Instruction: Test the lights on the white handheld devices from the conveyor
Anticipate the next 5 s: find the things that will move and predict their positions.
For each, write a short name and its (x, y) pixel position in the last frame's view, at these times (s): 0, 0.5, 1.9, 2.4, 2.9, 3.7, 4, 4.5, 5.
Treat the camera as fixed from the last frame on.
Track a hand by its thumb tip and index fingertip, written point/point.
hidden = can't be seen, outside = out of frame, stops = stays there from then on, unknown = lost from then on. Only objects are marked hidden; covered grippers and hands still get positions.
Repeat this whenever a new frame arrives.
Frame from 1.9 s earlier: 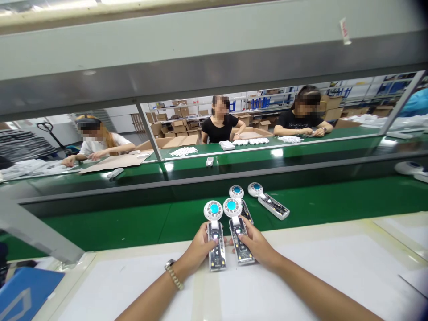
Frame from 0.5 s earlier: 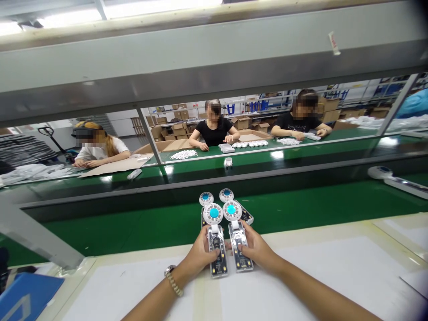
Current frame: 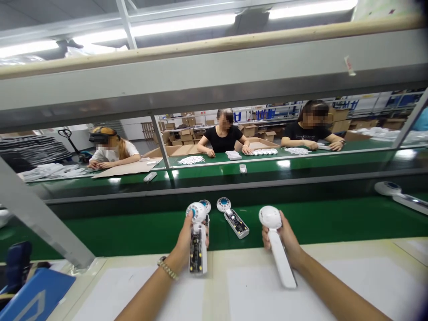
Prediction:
white handheld fan with blue center: (197, 239) (161, 221) (131, 215) stops
white handheld fan with blue center: (278, 247) (241, 206) stops
white handheld fan with blue center: (205, 218) (205, 218) (213, 242) (220, 247) (222, 247) stops
white handheld fan with blue center: (233, 218) (233, 218) (239, 242) (250, 246) (253, 243) (255, 242) (256, 241) (260, 240) (262, 240)
left hand: (193, 214)/(205, 226) (183, 219)/(179, 214) (222, 245)/(216, 235) (223, 252)/(222, 235) (226, 250)/(225, 237) (225, 251)/(224, 238) (226, 252)/(225, 238) (229, 257)/(226, 238) (229, 257)/(226, 238)
right hand: (276, 214)/(266, 232) (249, 219)/(250, 207) (243, 244)/(236, 237) (247, 247)/(241, 231) (246, 246)/(240, 233) (245, 246)/(241, 233) (245, 247)/(240, 233) (244, 252)/(241, 233) (243, 253)/(241, 234)

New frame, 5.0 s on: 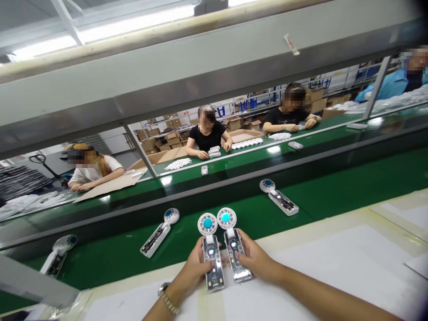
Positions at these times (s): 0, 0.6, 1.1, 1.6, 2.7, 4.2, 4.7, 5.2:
white handheld fan with blue center: (212, 253) (210, 254) (198, 266) (172, 235) (65, 281) stops
white handheld fan with blue center: (234, 246) (233, 248) (222, 257) (162, 243) stops
white handheld fan with blue center: (280, 197) (280, 197) (280, 197) (235, 210) (198, 279) (194, 289) stops
left hand: (218, 261)/(216, 242) (218, 262)/(218, 243) (199, 231)/(215, 249) (191, 234)/(179, 222) (204, 248)/(208, 233) stops
right hand: (232, 254)/(229, 234) (235, 256)/(230, 233) (235, 217)/(228, 240) (239, 213)/(244, 205) (217, 274)/(212, 257) (216, 276)/(210, 261) (219, 280)/(210, 260) (219, 280)/(210, 261)

